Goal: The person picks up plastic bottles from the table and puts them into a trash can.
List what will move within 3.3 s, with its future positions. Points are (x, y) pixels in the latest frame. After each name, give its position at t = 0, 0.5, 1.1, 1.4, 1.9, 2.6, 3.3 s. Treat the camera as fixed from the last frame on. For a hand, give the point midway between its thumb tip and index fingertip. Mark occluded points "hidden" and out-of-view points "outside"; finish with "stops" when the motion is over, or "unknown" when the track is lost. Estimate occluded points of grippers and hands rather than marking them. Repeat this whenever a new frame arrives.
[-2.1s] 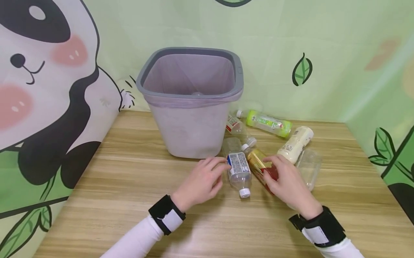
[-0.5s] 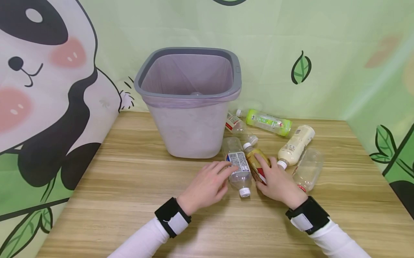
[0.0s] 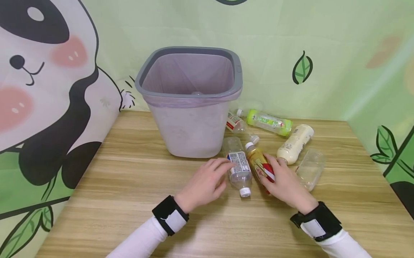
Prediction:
bottle with gold and red label: (261, 166) (264, 150) (248, 152) (240, 155) (231, 155) (214, 145) (178, 55)
left hand: (226, 168) (229, 157) (231, 143) (235, 145) (230, 148) (217, 137) (180, 53)
right hand: (255, 162) (260, 150) (246, 156) (240, 160) (243, 161) (245, 158) (238, 155)

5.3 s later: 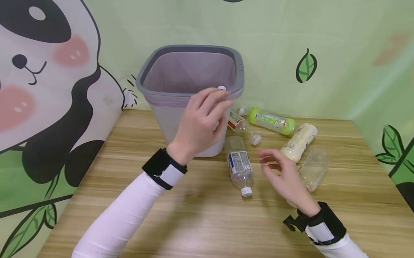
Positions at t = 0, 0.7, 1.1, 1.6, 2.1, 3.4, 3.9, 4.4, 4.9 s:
clear bottle with blue and white label: (239, 165) (239, 165) (239, 165) (236, 162) (236, 161) (252, 155) (243, 158) (237, 161) (233, 160)
left hand: (223, 109) (230, 153) (225, 157) (215, 157) (216, 159) (221, 151) (223, 139) (223, 144) (220, 146)
right hand: (254, 158) (258, 164) (246, 161) (229, 156) (225, 159) (249, 151) (242, 157) (237, 161) (234, 163)

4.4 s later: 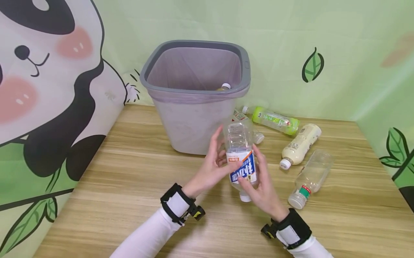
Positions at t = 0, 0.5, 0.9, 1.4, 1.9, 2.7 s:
clear bottle with blue and white label: (241, 160) (236, 159) (230, 154) (217, 138) (209, 103) (193, 38)
left hand: (226, 143) (224, 145) (222, 144) (213, 129) (203, 93) (185, 28)
right hand: (240, 160) (237, 161) (239, 161) (239, 148) (234, 133) (223, 125)

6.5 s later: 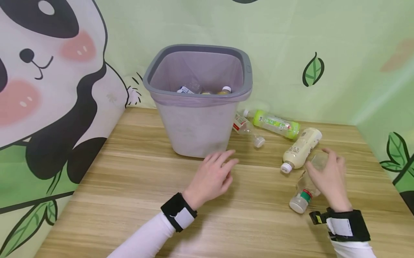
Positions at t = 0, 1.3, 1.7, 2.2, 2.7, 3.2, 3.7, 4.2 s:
square clear bottle with green neck band: (310, 179) (315, 181) (319, 168) (285, 161) (252, 168) (238, 156) (237, 153) (233, 155)
left hand: (229, 164) (227, 165) (229, 162) (233, 151) (233, 140) (219, 129) (221, 135) (222, 143)
right hand: (304, 153) (309, 166) (313, 157) (281, 153) (252, 163) (243, 172) (237, 171) (233, 173)

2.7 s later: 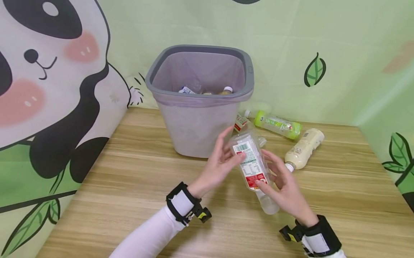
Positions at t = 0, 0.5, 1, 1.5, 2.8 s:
square clear bottle with green neck band: (253, 168) (240, 156) (239, 153) (235, 155) (209, 41)
left hand: (234, 140) (220, 129) (222, 135) (224, 143) (204, 22)
right hand: (253, 163) (244, 172) (239, 171) (234, 173) (231, 159)

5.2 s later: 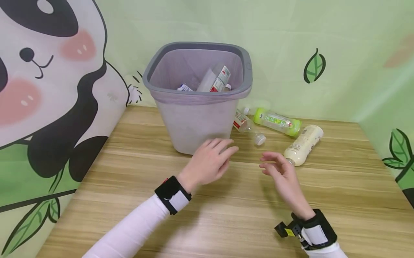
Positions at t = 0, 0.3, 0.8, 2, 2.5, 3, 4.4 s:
round clear bottle with red and white label: (243, 123) (243, 123) (243, 123) (242, 123) (242, 131) (246, 143) (246, 144)
left hand: (228, 151) (226, 155) (221, 157) (220, 155) stops
right hand: (258, 156) (257, 156) (249, 139) (244, 130) (244, 146) (248, 156) (242, 148)

